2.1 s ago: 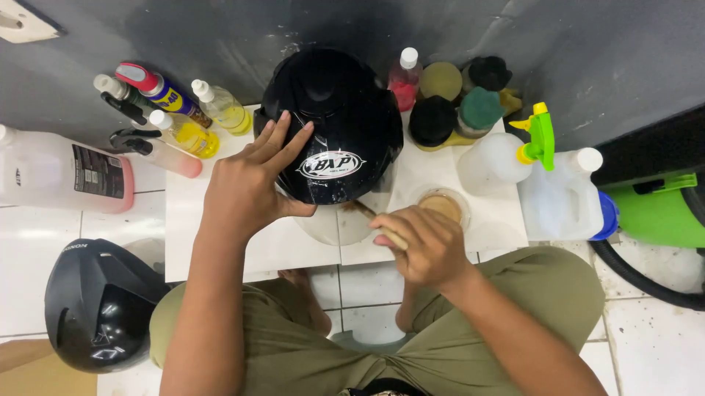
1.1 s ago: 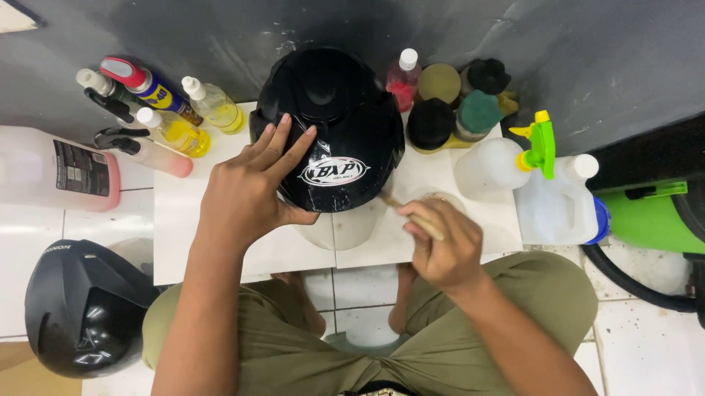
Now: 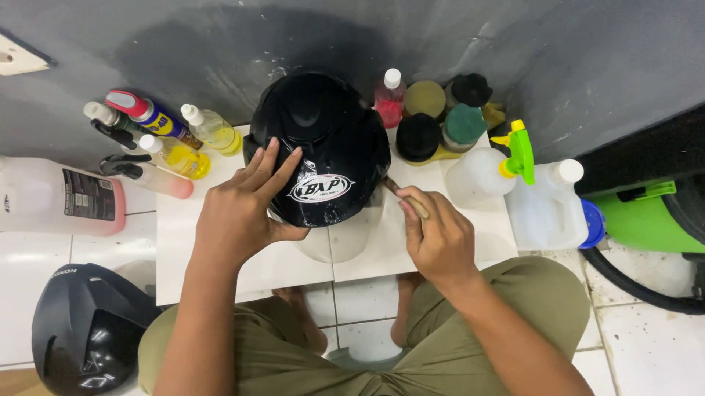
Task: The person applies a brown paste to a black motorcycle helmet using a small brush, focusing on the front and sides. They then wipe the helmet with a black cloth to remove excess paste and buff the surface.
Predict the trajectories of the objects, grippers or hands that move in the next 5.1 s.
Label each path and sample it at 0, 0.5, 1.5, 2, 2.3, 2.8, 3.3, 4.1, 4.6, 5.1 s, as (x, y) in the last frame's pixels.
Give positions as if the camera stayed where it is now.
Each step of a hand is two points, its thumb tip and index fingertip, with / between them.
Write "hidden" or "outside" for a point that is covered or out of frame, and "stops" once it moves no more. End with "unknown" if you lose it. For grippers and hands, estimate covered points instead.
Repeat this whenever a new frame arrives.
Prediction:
small wooden-handled brush: (405, 196) (402, 200) (401, 197) (401, 195) (395, 214) (391, 220) (393, 230) (400, 225) (404, 212) (402, 214)
left hand: (313, 227)/(300, 156) (319, 227)/(303, 154) (320, 232)/(301, 155) (317, 224)/(301, 156) (316, 223)/(301, 156) (314, 237)/(302, 162) (316, 243)/(301, 164) (316, 241)/(302, 165) (315, 245)/(303, 169) (316, 252)/(303, 173)
right hand: (405, 202)/(401, 189) (402, 206)/(398, 191) (400, 204)/(394, 193) (403, 203)/(399, 192) (397, 221)/(392, 207) (393, 226)/(385, 215) (396, 242)/(390, 227) (404, 237)/(398, 224) (411, 223)/(403, 210) (407, 223)/(399, 212)

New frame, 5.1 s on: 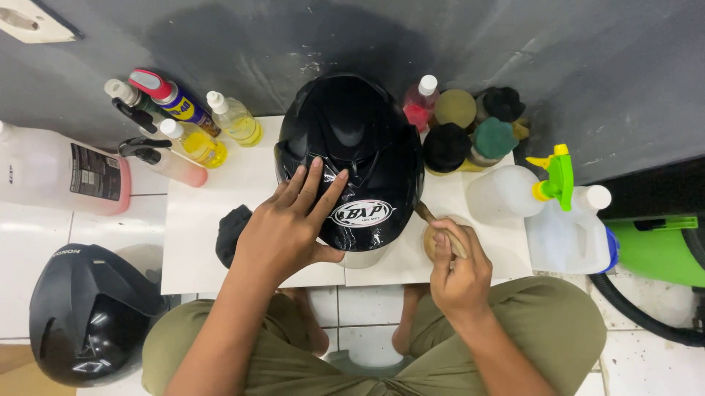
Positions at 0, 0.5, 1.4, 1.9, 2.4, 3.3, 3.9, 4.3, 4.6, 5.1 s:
glossy black BXP helmet: (350, 161) (353, 161) (349, 166) (344, 163) (354, 162) (356, 161) (356, 153) (349, 151) (347, 145) (344, 145)
small wooden-handled brush: (441, 228) (440, 216) (443, 208) (437, 208) (438, 220) (441, 216) (404, 269) (385, 275) (352, 267) (385, 265)
left hand: (342, 256)/(342, 176) (347, 257)/(345, 178) (340, 264)/(343, 190) (336, 260)/(338, 186) (336, 259)/(337, 187) (343, 261)/(337, 186) (351, 243)/(343, 172) (356, 233)/(345, 176) (359, 215)/(352, 165) (350, 220)/(341, 168)
right hand: (447, 238)/(436, 225) (443, 226)/(435, 209) (453, 213)/(441, 204) (442, 214)/(431, 206) (442, 227)/(432, 215) (448, 224)/(436, 215) (406, 281)/(398, 265) (400, 295)/(391, 276) (360, 284)/(351, 269) (399, 283)/(391, 269)

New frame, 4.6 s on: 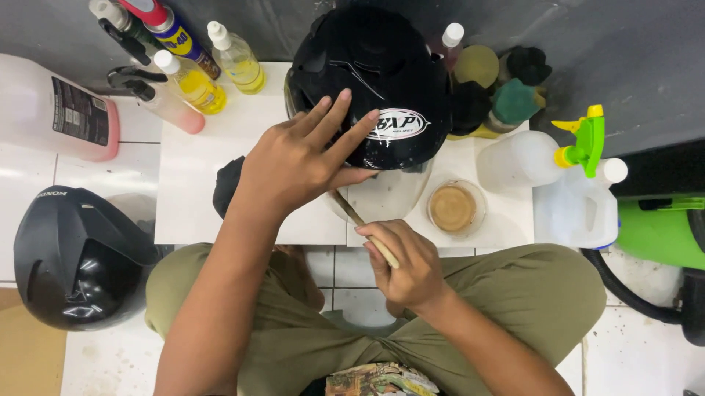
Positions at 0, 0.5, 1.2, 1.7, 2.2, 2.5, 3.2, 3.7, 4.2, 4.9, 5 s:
glossy black BXP helmet: (370, 90) (367, 90) (383, 89) (380, 89) (384, 90) (380, 90) (370, 92) (368, 93) stops
small wooden-handled brush: (365, 228) (399, 228) (442, 201) (456, 176) (480, 147) (462, 180) (384, 196) (404, 190) (371, 205) (333, 228) (325, 229)
left hand: (376, 172)/(373, 114) (365, 177)/(362, 117) (361, 176)/(363, 120) (358, 174)/(358, 120) (361, 175)/(359, 120) (362, 175)/(360, 120) (380, 178)/(373, 119) (379, 176)/(371, 120) (379, 184)/(372, 121) (373, 190)/(363, 118) (377, 189)/(367, 116)
right hand: (373, 246)/(362, 230) (414, 247)/(405, 232) (449, 208)/(439, 199) (468, 178)/(463, 184) (494, 145)/(483, 150) (471, 184)/(464, 187) (394, 196)/(389, 196) (418, 188)/(411, 190) (375, 206)/(371, 202) (325, 217)/(325, 202) (323, 217)/(324, 209)

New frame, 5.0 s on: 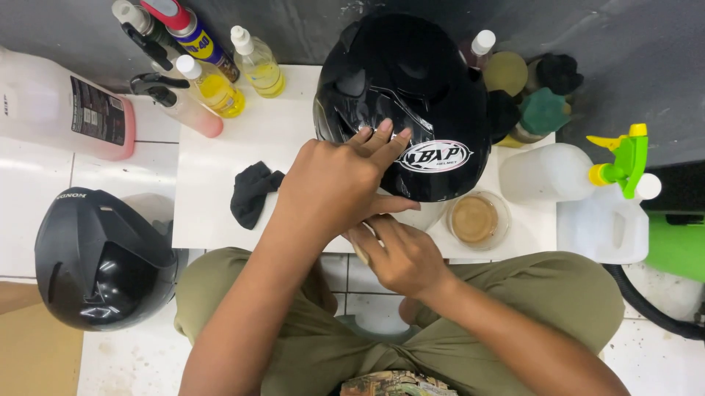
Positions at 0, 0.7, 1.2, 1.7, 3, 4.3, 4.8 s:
glossy black BXP helmet: (402, 108) (409, 108) (415, 115) (417, 117) (421, 112) (402, 118) (406, 123)
small wooden-handled brush: (358, 246) (372, 244) (435, 234) (434, 236) (516, 162) (392, 258) (467, 214)
left hand: (410, 206)/(404, 132) (414, 205)/(402, 132) (406, 207)/(397, 141) (396, 201)/(392, 144) (391, 200)/(388, 145) (397, 208)/(390, 145) (389, 212)/(388, 155)
right hand: (356, 234)/(356, 225) (367, 253)/(367, 236) (440, 245)/(434, 232) (440, 237)/(433, 236) (531, 165)/(518, 158) (383, 273)/(391, 263) (475, 213)/(466, 211)

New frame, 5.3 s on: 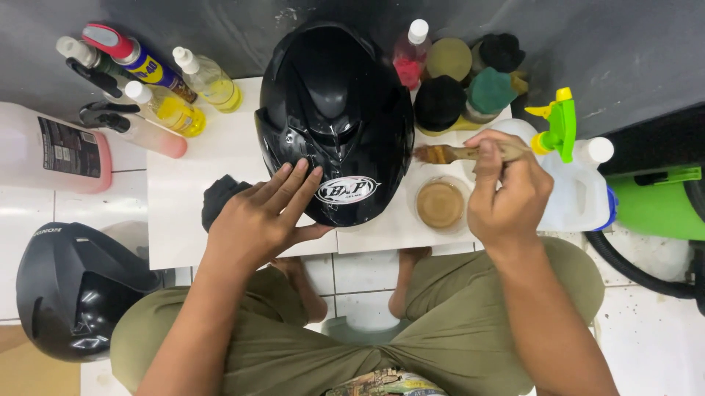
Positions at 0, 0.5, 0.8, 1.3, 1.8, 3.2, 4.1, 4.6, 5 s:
glossy black BXP helmet: (335, 123) (326, 128) (318, 131) (334, 135) (336, 135) (331, 131) (320, 124) (321, 132) (314, 134)
small wooden-handled brush: (467, 153) (401, 135) (348, 89) (381, 105) (364, 92) (345, 68) (353, 83) (280, 130) (219, 98)
left hand: (332, 221)/(316, 174) (335, 228)/(318, 171) (310, 158)/(304, 131) (301, 137)/(283, 128) (296, 132)/(275, 144) (298, 134)/(277, 141) (285, 141)/(279, 131) (264, 173)/(236, 181) (264, 180)/(233, 202)
right hand: (492, 145)/(478, 159) (403, 151)/(391, 133) (350, 90)/(341, 89) (385, 103)/(372, 105) (372, 96)/(358, 94) (347, 78)/(341, 73) (368, 91)/(354, 81) (282, 143)/(282, 130) (196, 89)/(229, 88)

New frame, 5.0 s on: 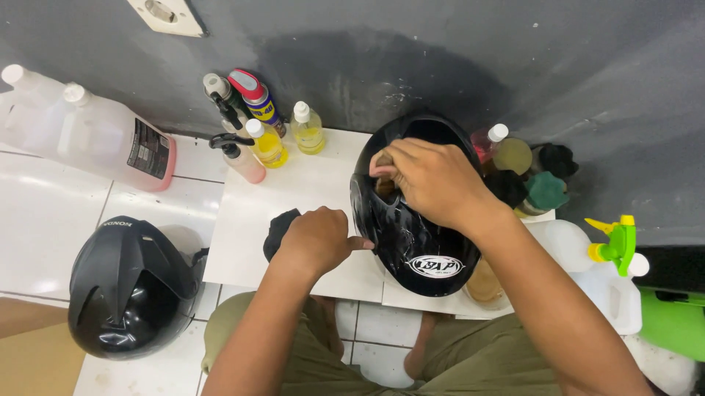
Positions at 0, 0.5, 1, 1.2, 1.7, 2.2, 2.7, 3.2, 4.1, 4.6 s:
glossy black BXP helmet: (419, 204) (420, 203) (424, 203) (422, 203) (421, 206) (421, 204) (424, 204) (430, 203) (451, 202) (449, 202)
small wooden-handled brush: (384, 173) (384, 156) (368, 149) (376, 156) (395, 169) (418, 154) (454, 180) (505, 201) (535, 187) (553, 192)
left hand: (365, 231)/(333, 244) (368, 235)/(335, 247) (367, 231)/(335, 243) (362, 230)/(328, 243) (362, 232)/(328, 244) (361, 232)/(330, 241) (363, 236)/(335, 228) (366, 222)/(346, 214) (410, 212)/(394, 215) (405, 213)/(389, 218)
right hand: (376, 165)/(388, 164) (380, 145)/(388, 148) (361, 149)/(371, 149) (371, 156)/(379, 157) (394, 160)/(407, 167) (414, 152)/(418, 156) (451, 181)/(451, 181) (519, 207)/(492, 198) (550, 199)/(524, 185) (577, 196)/(542, 186)

